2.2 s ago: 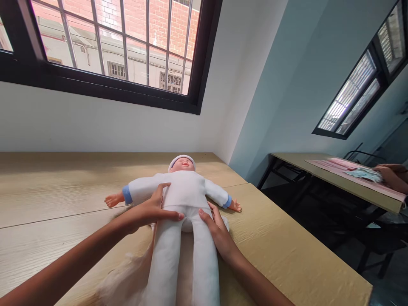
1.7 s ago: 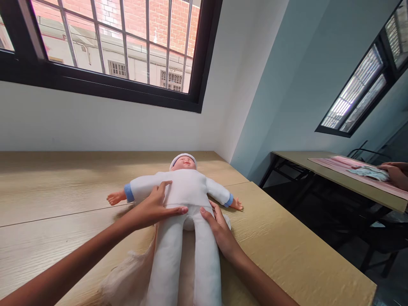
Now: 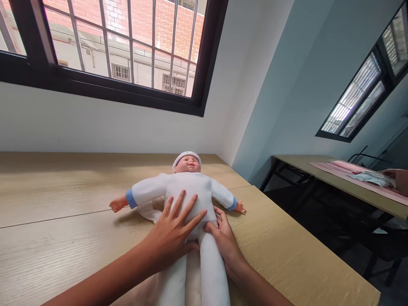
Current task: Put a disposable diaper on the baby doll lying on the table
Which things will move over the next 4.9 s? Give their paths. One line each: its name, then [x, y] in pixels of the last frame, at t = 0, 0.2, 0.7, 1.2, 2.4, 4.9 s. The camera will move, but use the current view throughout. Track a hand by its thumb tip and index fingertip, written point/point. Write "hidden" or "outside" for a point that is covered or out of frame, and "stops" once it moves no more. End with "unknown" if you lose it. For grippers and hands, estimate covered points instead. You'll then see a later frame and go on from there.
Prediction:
white disposable diaper: [193, 272] [193, 272] [193, 272] [193, 272] [193, 272] [191, 236]
left hand: [193, 246]/[207, 214] [193, 243]/[207, 212] [182, 242]/[200, 198] [183, 242]/[202, 203] [162, 266]/[202, 214] unknown
right hand: [206, 224]/[210, 207] [205, 222]/[210, 207] [205, 221]/[209, 205] [206, 218]/[209, 206] [211, 260]/[209, 200] [216, 216]/[215, 223]

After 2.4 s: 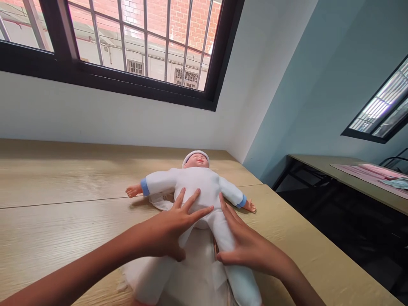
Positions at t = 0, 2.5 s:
baby doll in white outfit: [197, 194] [203, 188]
white disposable diaper: [196, 259] [202, 228]
right hand: [220, 254]/[220, 195] [228, 211]/[225, 219]

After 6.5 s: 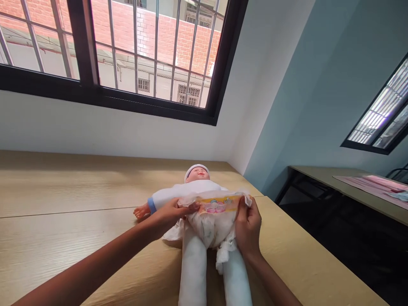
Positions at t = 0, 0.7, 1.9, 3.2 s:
white disposable diaper: [213, 221] [210, 220] [206, 222] [202, 218]
left hand: [201, 207]/[205, 210] [188, 211]/[185, 204] [204, 257]/[214, 233] [253, 263]/[248, 242]
right hand: [242, 197]/[237, 207] [239, 203]/[237, 202] [226, 214]/[220, 200] [231, 210]/[224, 198]

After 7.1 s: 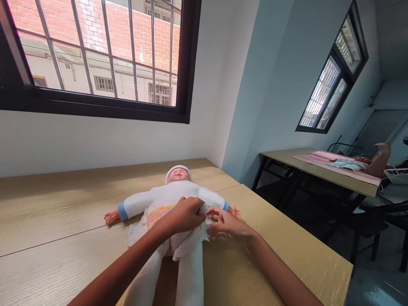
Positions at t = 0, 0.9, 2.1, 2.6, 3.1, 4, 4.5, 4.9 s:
left hand: [203, 214]/[195, 218] [205, 220]/[205, 215] [200, 212]/[204, 215] [211, 215]/[210, 214] [206, 216]/[208, 216] [215, 258]/[210, 234] [216, 248]/[213, 232] [217, 250]/[214, 233]
right hand: [208, 235]/[203, 217] [221, 215]/[216, 196] [220, 215]/[216, 195] [220, 214]/[217, 196] [218, 218]/[214, 196] [218, 213]/[216, 194] [217, 211]/[218, 194] [217, 208]/[218, 195]

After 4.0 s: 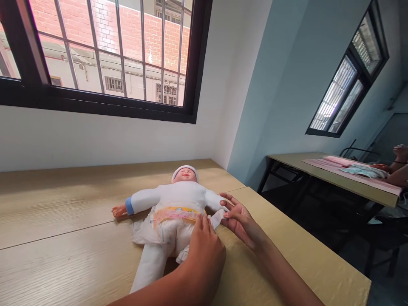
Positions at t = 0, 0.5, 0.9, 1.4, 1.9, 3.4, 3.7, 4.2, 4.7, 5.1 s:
left hand: [219, 262]/[215, 237] [221, 252]/[218, 235] [222, 254]/[219, 236] [222, 245]/[224, 235] [229, 271]/[224, 248] [228, 258]/[221, 237] [229, 257]/[222, 236] [230, 266]/[223, 247] [230, 258]/[223, 245] [227, 252]/[221, 235]
right hand: [224, 216]/[222, 195] [223, 213]/[224, 196] [223, 211]/[224, 197] [223, 213]/[223, 198] [221, 213]/[221, 199] [205, 223]/[203, 210] [206, 220]/[203, 212] [209, 215]/[209, 218] [201, 214]/[203, 216] [219, 208]/[203, 214]

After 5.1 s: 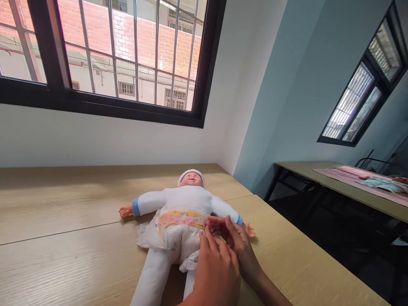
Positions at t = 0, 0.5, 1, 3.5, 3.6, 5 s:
white disposable diaper: [180, 231] [179, 231] [179, 233] [198, 229] stops
left hand: [235, 263]/[228, 244] [230, 260]/[227, 235] [226, 264]/[227, 241] unknown
right hand: [227, 216]/[210, 221] [225, 218]/[208, 214] [223, 215]/[210, 207] [235, 233]/[243, 251] [234, 233]/[243, 250] [257, 227]/[258, 245]

